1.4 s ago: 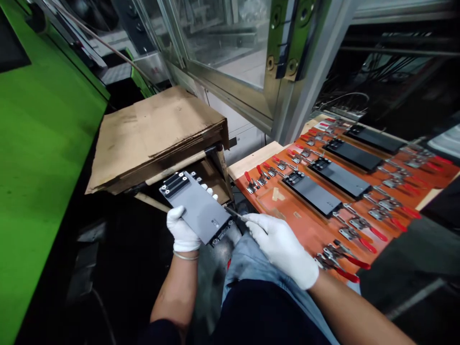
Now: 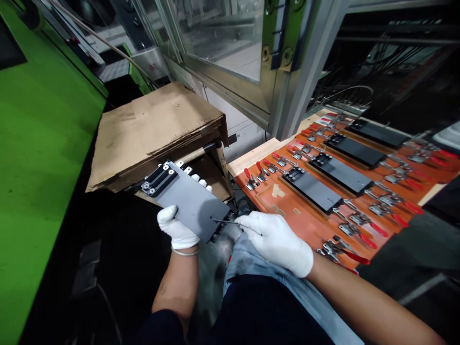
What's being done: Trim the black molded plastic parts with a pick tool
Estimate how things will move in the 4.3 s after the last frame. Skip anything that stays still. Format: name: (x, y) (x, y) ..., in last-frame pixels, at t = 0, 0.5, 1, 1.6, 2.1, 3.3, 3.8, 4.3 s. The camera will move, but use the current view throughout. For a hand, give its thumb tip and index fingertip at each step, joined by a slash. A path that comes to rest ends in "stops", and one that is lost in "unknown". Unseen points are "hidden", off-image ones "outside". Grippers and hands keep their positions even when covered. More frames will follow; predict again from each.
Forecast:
thin metal pick tool: (226, 221) (221, 229) (220, 231) (214, 238) (214, 219) (232, 215) (230, 213) (219, 230)
left hand: (174, 204)/(179, 172) (178, 200)/(181, 170) (176, 201)/(178, 172) (158, 200)/(178, 175) (147, 202)/(169, 174) (153, 203)/(176, 174) (166, 186)/(201, 176) unknown
right hand: (244, 228)/(234, 227) (240, 236)/(228, 234) (235, 237)/(225, 234) (229, 245)/(220, 245) (229, 235)/(219, 233) (237, 219)/(237, 233) (253, 218)/(237, 214) (242, 227)/(225, 230)

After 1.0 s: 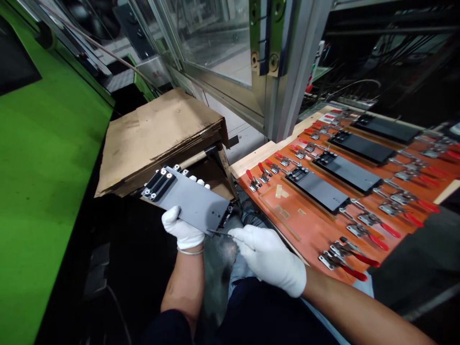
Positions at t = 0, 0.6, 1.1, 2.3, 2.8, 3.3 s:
thin metal pick tool: (221, 234) (215, 240) (215, 222) (232, 217) (230, 215) (220, 232)
left hand: (177, 204)/(179, 176) (160, 204)/(179, 179) (150, 206)/(170, 179) (155, 207)/(176, 179) (168, 191)/(202, 179) unknown
right hand: (236, 240)/(227, 236) (231, 247)/(222, 247) (229, 237)/(220, 235) (237, 221)/(237, 235) (253, 220)/(237, 217) (242, 229)/(226, 232)

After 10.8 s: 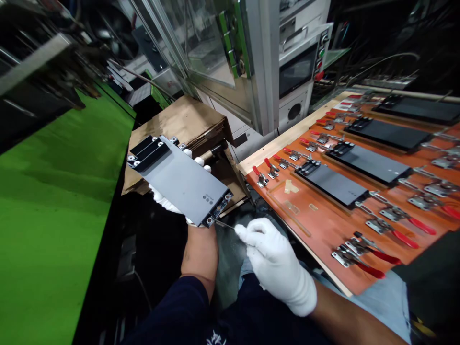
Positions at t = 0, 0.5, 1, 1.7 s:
black molded plastic part: hidden hidden (177, 181) (223, 209)
thin metal pick tool: (226, 225) (227, 225) (225, 230) (238, 201)
right hand: (250, 237)/(230, 230) (252, 239)/(233, 232) (243, 240)/(235, 251) (256, 212)/(246, 206)

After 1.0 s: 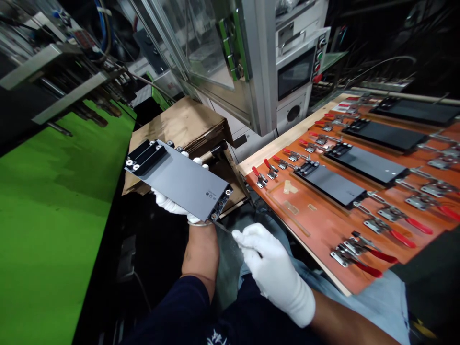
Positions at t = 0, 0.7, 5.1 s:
black molded plastic part: (178, 180) (223, 209) hidden
thin metal pick tool: (224, 229) (239, 198) hidden
left hand: (157, 177)/(187, 146) (198, 195)/(227, 186) unknown
right hand: (242, 238)/(234, 249) (254, 211)/(246, 206) unknown

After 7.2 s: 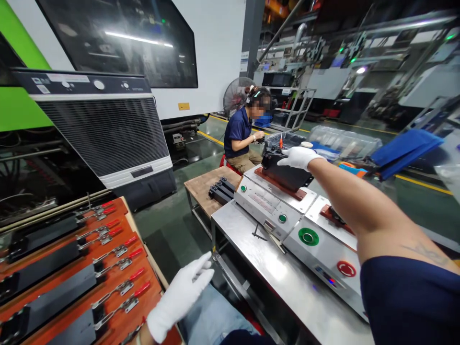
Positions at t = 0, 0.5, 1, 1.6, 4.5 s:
thin metal pick tool: (260, 236) (260, 236) (260, 236) (247, 233) hidden
left hand: (211, 270)/(211, 254) (240, 229)/(241, 222) (253, 198)/(245, 187) (238, 220)/(237, 214) outside/(165, 344)
right hand: (277, 163)/(283, 155) (277, 181)/(279, 182) (284, 215)/(280, 221) (254, 234)/(255, 238) unknown

